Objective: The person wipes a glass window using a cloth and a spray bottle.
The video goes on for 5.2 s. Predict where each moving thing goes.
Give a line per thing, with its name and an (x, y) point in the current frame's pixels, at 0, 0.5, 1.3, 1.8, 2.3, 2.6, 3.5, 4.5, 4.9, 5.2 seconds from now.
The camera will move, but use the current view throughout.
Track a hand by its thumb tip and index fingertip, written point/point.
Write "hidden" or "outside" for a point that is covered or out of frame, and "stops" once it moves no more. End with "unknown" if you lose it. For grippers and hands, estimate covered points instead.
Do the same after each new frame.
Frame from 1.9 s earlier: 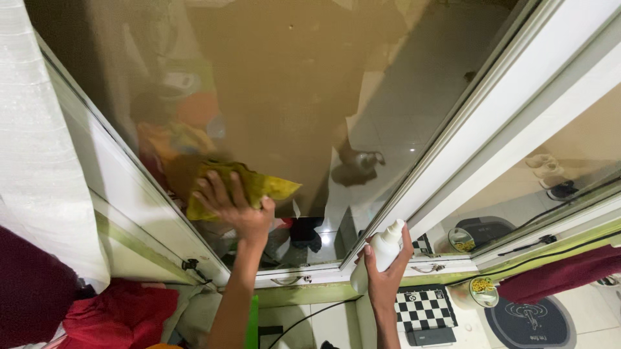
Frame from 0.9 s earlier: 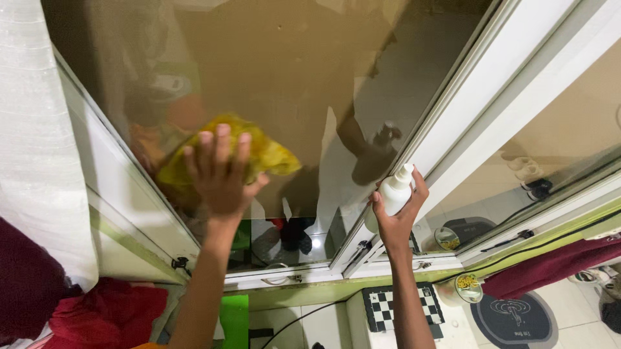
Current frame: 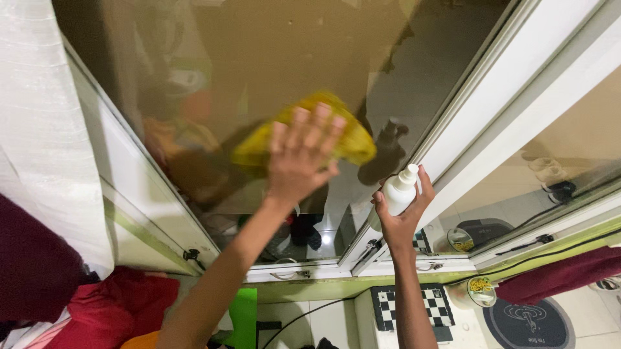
yellow cleaning cloth: (307, 134) (337, 175) (214, 129) (264, 126) (325, 157) (210, 132) (283, 130) (328, 161) (207, 103) (160, 91)
white spray bottle: (397, 195) (408, 206) (397, 211) (390, 206) (396, 208) (393, 209) (375, 209) (409, 226) (398, 223) (397, 222)
left hand: (335, 156)/(336, 122) (357, 187)/(374, 166) (250, 138)/(209, 105) (299, 138)/(277, 104) (348, 188)/(361, 150) (251, 147)/(220, 112) (314, 140)/(298, 109) (349, 177)/(363, 150) (246, 118)/(219, 81) (193, 110)/(144, 69)
right hand: (377, 194)/(422, 169) (388, 201)/(437, 182) (381, 209)/(421, 185) (372, 206)/(417, 180) (379, 207)/(422, 180) (376, 208)/(417, 180) (358, 206)/(403, 179) (398, 218)/(446, 202) (385, 217)/(434, 196) (386, 215)/(435, 195)

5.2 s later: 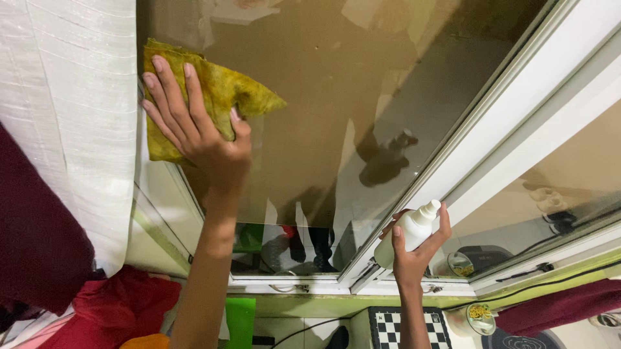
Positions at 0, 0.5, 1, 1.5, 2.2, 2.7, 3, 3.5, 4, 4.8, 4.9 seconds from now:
yellow cleaning cloth: (202, 97) (307, 96) (417, 90) (442, 54) (240, 60) (175, 71) (168, 94) (169, 125) (176, 146) (312, 184) (290, 157)
white spray bottle: (408, 233) (419, 227) (427, 223) (424, 232) (424, 239) (401, 230) (380, 232) (356, 206) (347, 192) (418, 239) (425, 242)
left hand: (227, 116)/(192, 77) (336, 104)/(315, 67) (427, 120)/(465, 73) (443, 98)/(508, 36) (278, 73)/(252, 16) (212, 86)/(168, 32) (202, 107)/(159, 59) (206, 135)/(174, 94) (213, 154)/(187, 119) (325, 205)/(354, 178) (308, 182)/(330, 152)
right hand: (397, 226)/(444, 208) (405, 219)/(454, 196) (413, 219)/(460, 193) (409, 229)/(451, 201) (412, 232)/(459, 206) (382, 229)/(445, 200) (364, 232)/(411, 196) (333, 205)/(375, 175) (332, 191)/(353, 155) (402, 229)/(456, 200) (408, 229)/(464, 205)

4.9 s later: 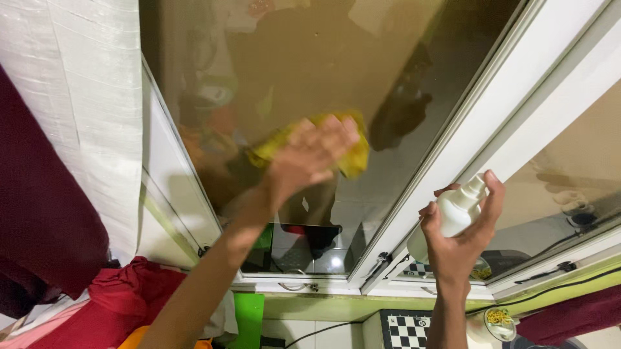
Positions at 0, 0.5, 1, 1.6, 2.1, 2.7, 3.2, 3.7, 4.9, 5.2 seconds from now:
yellow cleaning cloth: (312, 142) (231, 159) (359, 153) (330, 91) (246, 172) (281, 95) (394, 116) (248, 117) (343, 152) (262, 160)
white spray bottle: (448, 215) (444, 234) (466, 236) (483, 221) (450, 216) (426, 206) (430, 206) (442, 212) (508, 251) (487, 253)
left hand: (329, 168)/(352, 135) (254, 160)/(221, 133) (375, 183)/(395, 150) (351, 120)/(359, 76) (267, 170)/(225, 153) (308, 96)/(275, 67) (411, 130)/(420, 93) (277, 117)/(238, 94) (361, 158)/(358, 133) (276, 164)/(255, 139)
right hand: (431, 205)/(486, 176) (430, 223)/(479, 189) (450, 225)/(503, 193) (469, 214)/(512, 181) (440, 206)/(472, 173) (417, 194)/(451, 166) (423, 193)/(465, 169) (435, 200)/(477, 176) (496, 238)/(528, 206) (474, 240)/(500, 205)

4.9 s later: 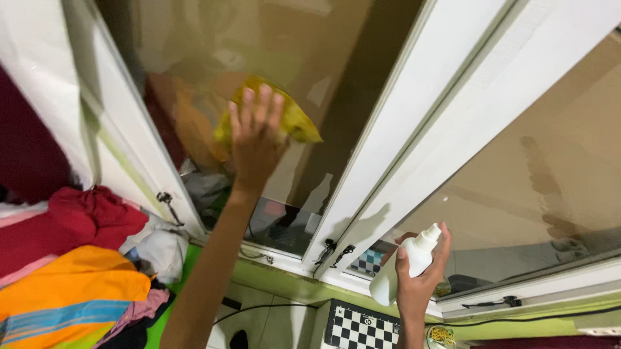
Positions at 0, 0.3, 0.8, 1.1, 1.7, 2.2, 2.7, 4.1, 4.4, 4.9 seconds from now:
yellow cleaning cloth: (266, 116) (174, 99) (168, 100) (262, 128) (310, 149) (191, 116) (197, 131) (245, 159) (189, 141) (201, 149)
white spray bottle: (408, 263) (380, 257) (323, 242) (335, 241) (338, 234) (330, 241) (333, 241) (330, 240) (322, 236) (334, 205)
left hand: (291, 131)/(279, 98) (195, 111)/(165, 73) (195, 110)/(162, 73) (282, 138)/(268, 109) (323, 163)/(331, 138) (217, 129)/(192, 99) (221, 132)/(190, 109) (263, 181)/(267, 155) (214, 155)/(197, 127) (226, 154)/(203, 129)
right hand: (400, 247)/(442, 223) (371, 240)/(410, 212) (315, 230)/(352, 204) (328, 229)/(367, 209) (335, 221)/(377, 205) (325, 226)/(366, 208) (328, 229)/(367, 212) (328, 225)/(366, 209) (318, 223)/(356, 204) (324, 195)/(358, 171)

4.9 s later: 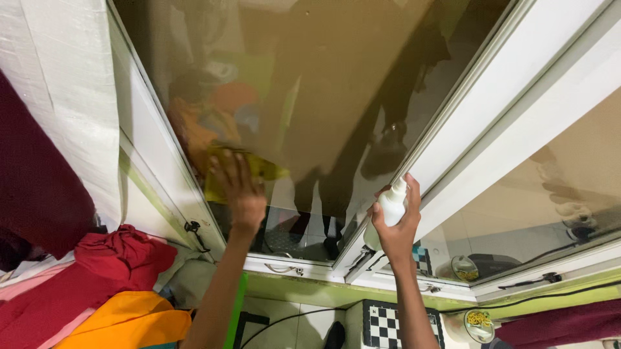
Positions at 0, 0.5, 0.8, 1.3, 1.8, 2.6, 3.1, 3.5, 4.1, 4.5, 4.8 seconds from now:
yellow cleaning cloth: (239, 174) (336, 188) (361, 139) outside outside outside outside outside outside outside outside
white spray bottle: (387, 211) (395, 210) (412, 208) outside outside outside outside outside (501, 17) (438, 62) (425, 79)
left hand: (263, 175)/(239, 154) (354, 196)/(376, 179) (373, 153)/(399, 128) outside outside outside outside outside (340, 4)/outside outside outside
right hand: (375, 203)/(406, 174) (384, 204)/(418, 179) (401, 200)/(447, 177) outside outside outside outside outside (496, 5)/outside (416, 39)/outside (405, 57)/outside

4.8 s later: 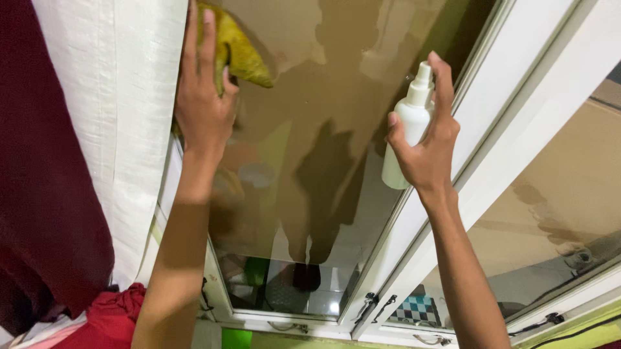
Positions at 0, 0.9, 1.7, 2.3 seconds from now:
yellow cleaning cloth: (218, 56) (280, 129) (254, 183) (248, 148)
white spray bottle: (408, 128) (378, 185) (369, 205) (401, 234)
left hand: (223, 69)/(212, 25) (304, 142)/(310, 107) (267, 189)/(281, 171) (269, 155)/(261, 126)
right hand: (392, 115)/(438, 60) (365, 175)/(405, 135) (354, 198)/(379, 167) (388, 219)/(424, 190)

